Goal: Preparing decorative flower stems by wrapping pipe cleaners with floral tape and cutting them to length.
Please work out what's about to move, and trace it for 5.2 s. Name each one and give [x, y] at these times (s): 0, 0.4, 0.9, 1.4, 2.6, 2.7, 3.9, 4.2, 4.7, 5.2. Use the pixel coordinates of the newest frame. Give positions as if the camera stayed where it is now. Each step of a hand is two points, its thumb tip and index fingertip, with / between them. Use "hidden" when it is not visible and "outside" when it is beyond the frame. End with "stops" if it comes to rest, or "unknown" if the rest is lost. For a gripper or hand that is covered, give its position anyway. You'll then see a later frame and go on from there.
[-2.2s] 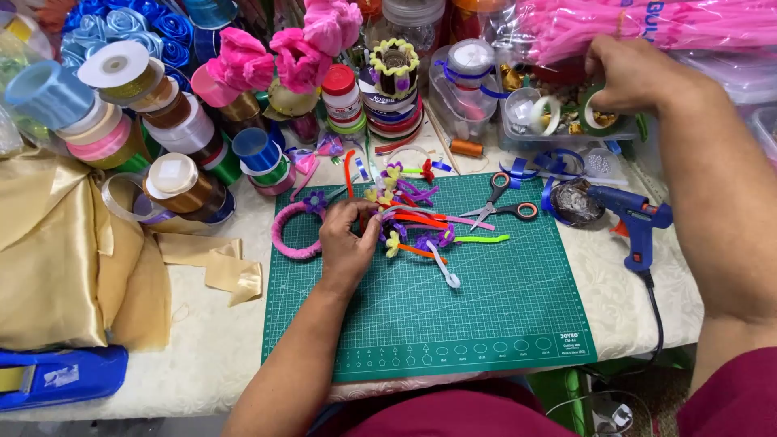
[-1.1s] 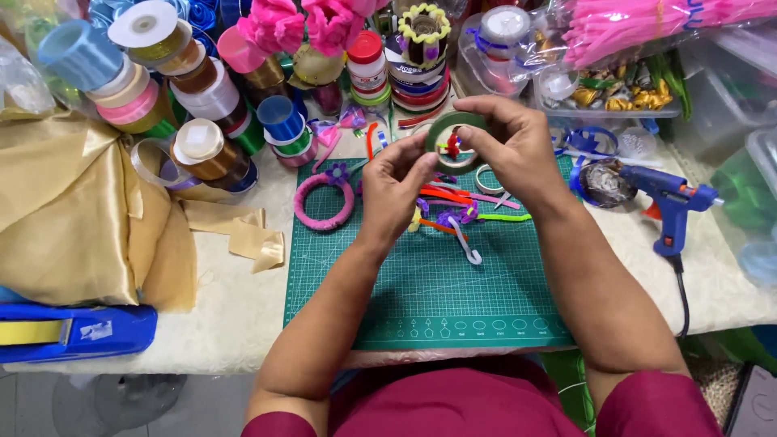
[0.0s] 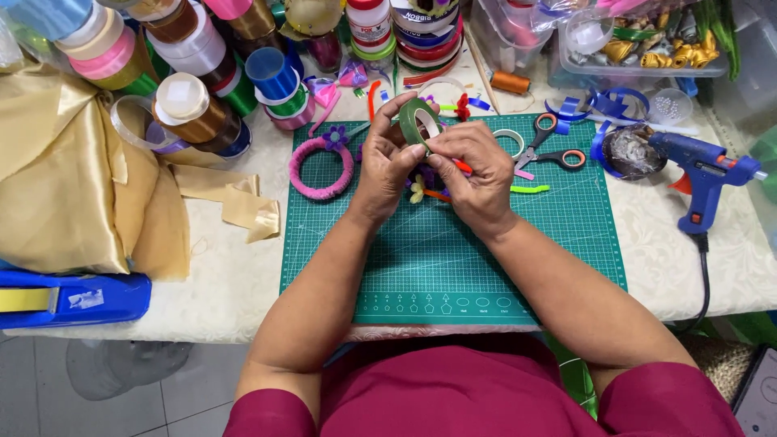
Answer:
dark green floral tape roll: [420, 124] [424, 140] [414, 145] [415, 148] [413, 138] [416, 134] [443, 123] [441, 126] [439, 121] [427, 122]
left hand: [423, 147]/[411, 90] [394, 131]/[436, 117] [381, 124]/[430, 135] [386, 124]/[433, 141] [394, 122]/[394, 102] [395, 122]/[401, 111] [434, 149]/[436, 144] [434, 150]/[434, 151] [432, 145]/[435, 146] [428, 141]/[434, 124]
right hand: [428, 152]/[427, 145] [451, 128]/[451, 114] [445, 135]/[443, 131] [444, 138]/[445, 143] [425, 165]/[426, 157] [427, 160]/[430, 152] [446, 150]/[438, 130] [448, 144]/[438, 137] [430, 154]/[432, 135] [427, 155]/[423, 142]

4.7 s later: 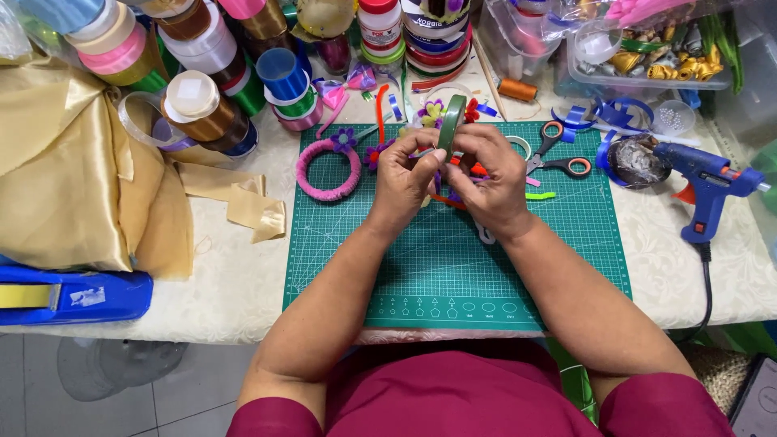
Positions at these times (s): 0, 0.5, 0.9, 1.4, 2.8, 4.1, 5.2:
dark green floral tape roll: [452, 126] [440, 127] [434, 132] [445, 128] [449, 127] [452, 127] [461, 117]
left hand: [443, 149]/[446, 151] [441, 146]/[446, 128] [425, 139]/[440, 133] [443, 149]/[453, 140] [440, 146]/[450, 141] [443, 149]/[454, 135] [440, 140]/[434, 132]
right hand: [441, 158]/[444, 140] [438, 159]/[435, 146] [433, 163]/[435, 154] [442, 160]/[448, 154] [440, 161]/[444, 148] [441, 161]/[445, 146] [450, 146]/[451, 134]

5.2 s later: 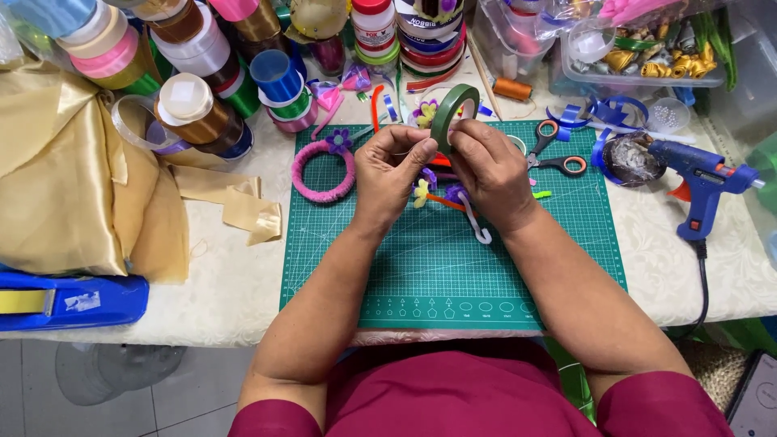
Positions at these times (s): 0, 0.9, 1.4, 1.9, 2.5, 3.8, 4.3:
dark green floral tape roll: [455, 118] [457, 117] [451, 117] [436, 127] [417, 136] [421, 144] [422, 144]
left hand: [435, 141]/[429, 133] [433, 141]/[426, 139] [402, 123]/[363, 89] [439, 158]/[410, 86] [445, 151]/[414, 101] [436, 154]/[431, 111] [436, 153]/[431, 112]
right hand: [445, 147]/[446, 135] [448, 143]/[449, 134] [444, 149]/[446, 137] [437, 159]/[433, 146] [461, 140]/[458, 136] [458, 140]/[452, 143] [457, 139]/[451, 141]

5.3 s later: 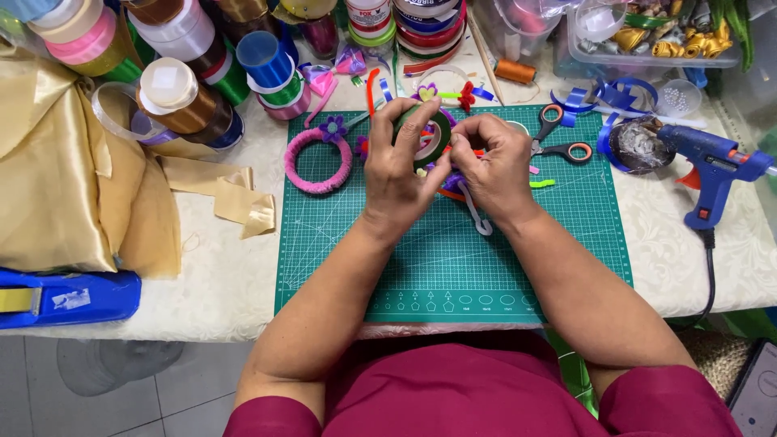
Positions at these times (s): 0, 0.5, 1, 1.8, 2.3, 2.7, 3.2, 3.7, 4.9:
dark green floral tape roll: [421, 135] [415, 146] [414, 151] [410, 149] [413, 149] [411, 149] [406, 151] [416, 163] [402, 158]
left hand: [444, 147]/[436, 97] [440, 138]/[429, 112] [436, 134]/[432, 122] [435, 134]/[430, 120] [441, 140]/[430, 123] [434, 137]/[420, 114] [426, 141]/[410, 131] [414, 130]/[419, 125] [420, 145]/[433, 138]
right hand: [456, 132]/[452, 137] [456, 138]/[452, 143] [448, 150]/[444, 153] [445, 148]/[445, 149] [450, 140]/[445, 142] [445, 139]/[443, 144] [437, 145]/[435, 148] [453, 138]/[450, 138] [532, 83]/[544, 76]

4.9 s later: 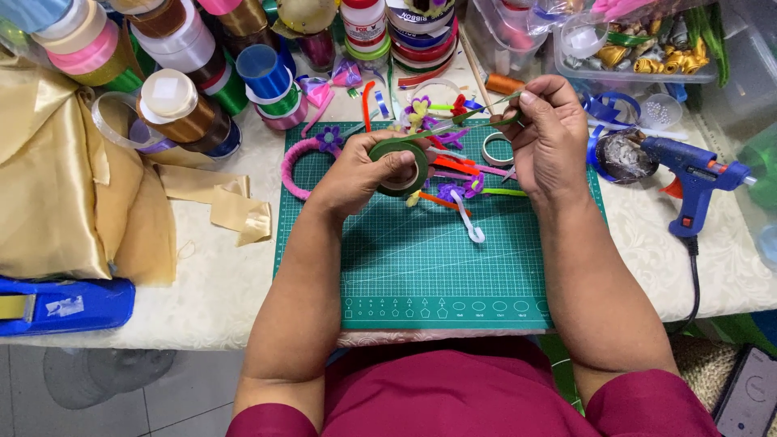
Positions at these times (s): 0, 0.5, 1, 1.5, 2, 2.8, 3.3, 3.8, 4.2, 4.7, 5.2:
dark green floral tape roll: [397, 166] [390, 153] [379, 147] [374, 141] [370, 139] [342, 127] [315, 119] [297, 116] [229, 118] [243, 132] [338, 167]
torn strip of green floral tape: hidden hidden hidden hidden hidden hidden hidden hidden [574, 111] [560, 215] [566, 205]
left hand: [414, 154]/[427, 147] [403, 138]/[415, 121] [390, 127]/[397, 115] [378, 114]/[391, 105] [373, 111]/[386, 101] [337, 98]/[348, 92] [302, 88]/[315, 82] [278, 85]/[292, 73] [196, 91]/[214, 75] [239, 103]/[252, 84] [351, 151]/[352, 127]
right hand: [521, 96]/[533, 89] [529, 110]/[538, 95] [465, 144]/[467, 134] [531, 102]/[540, 89] [508, 104]/[526, 103] [498, 116]/[518, 107] [544, 96]/[547, 88] [561, 81]/[586, 81] [628, 81]/[594, 82] [563, 218]/[561, 186] [607, 209]/[598, 202]

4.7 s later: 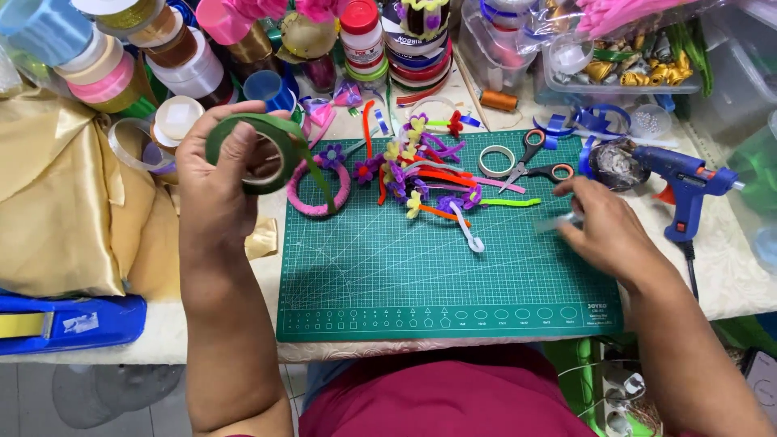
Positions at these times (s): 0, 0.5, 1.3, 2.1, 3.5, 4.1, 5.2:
dark green floral tape roll: [253, 153] [346, 182] [365, 194] [364, 187] stops
yellow pipe cleaner flower with orange stem: [432, 211] [432, 211] [432, 211] [444, 211] [435, 198] [441, 192] [437, 151]
left hand: [249, 126]/[261, 108] [354, 167]/[354, 145] [379, 191]/[381, 176] [435, 208]/[432, 203] [432, 204]/[438, 203] [438, 208]/[441, 204] [382, 159]/[376, 138]
right hand: [561, 226]/[557, 196] [602, 217]/[593, 210] [437, 187]/[438, 183] [475, 142]/[468, 132] [461, 164]/[460, 161] [456, 153]/[466, 159] [459, 149]/[458, 147]

